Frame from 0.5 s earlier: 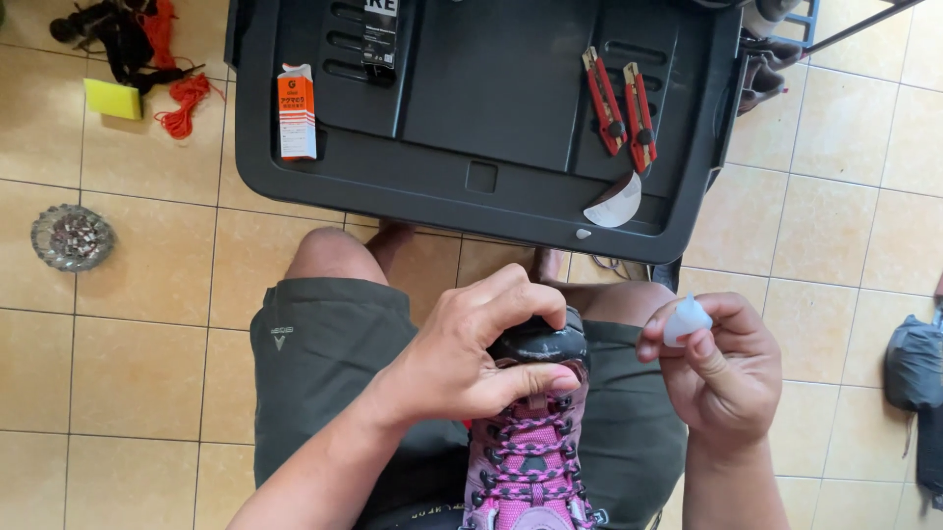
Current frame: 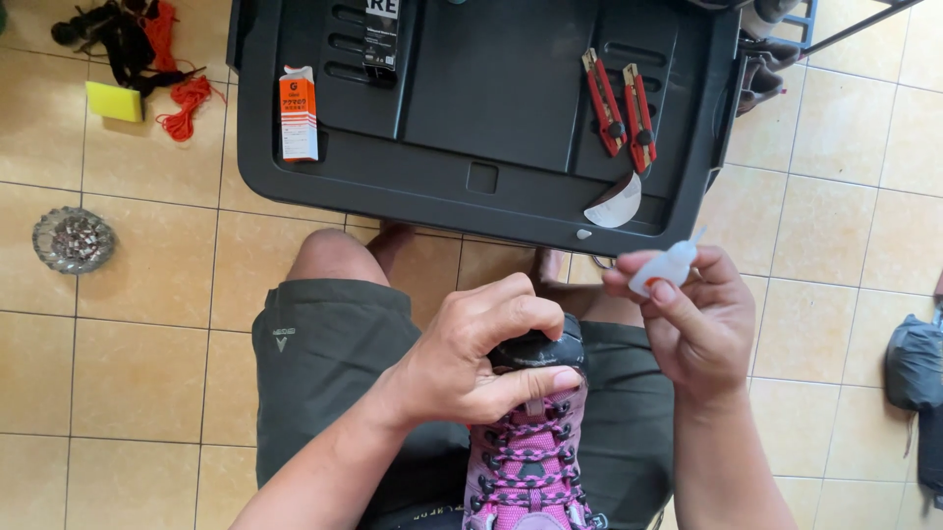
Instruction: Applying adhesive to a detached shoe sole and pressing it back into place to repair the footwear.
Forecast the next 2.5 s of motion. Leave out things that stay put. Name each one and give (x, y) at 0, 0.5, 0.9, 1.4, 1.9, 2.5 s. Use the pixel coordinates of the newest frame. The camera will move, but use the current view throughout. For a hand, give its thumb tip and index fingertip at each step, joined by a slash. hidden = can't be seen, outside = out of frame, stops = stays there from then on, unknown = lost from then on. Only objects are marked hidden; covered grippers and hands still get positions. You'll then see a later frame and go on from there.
small white glue bottle: (663, 269) (585, 148) (549, 141) (545, 136) (545, 136) (552, 153)
pink hiking shoe with black toe: (526, 437) (522, 422) (484, 397) (478, 393) (479, 392) (466, 387)
left hand: (576, 377)/(554, 338) (561, 356)/(535, 322) (507, 329)/(492, 290) (502, 340)/(497, 299) (498, 320)/(490, 282) (479, 284)/(470, 250)
right hand: (658, 290)/(675, 263) (574, 165)/(597, 130) (537, 150)/(555, 136) (537, 147)/(568, 118) (531, 152)/(578, 111) (497, 322)/(512, 236)

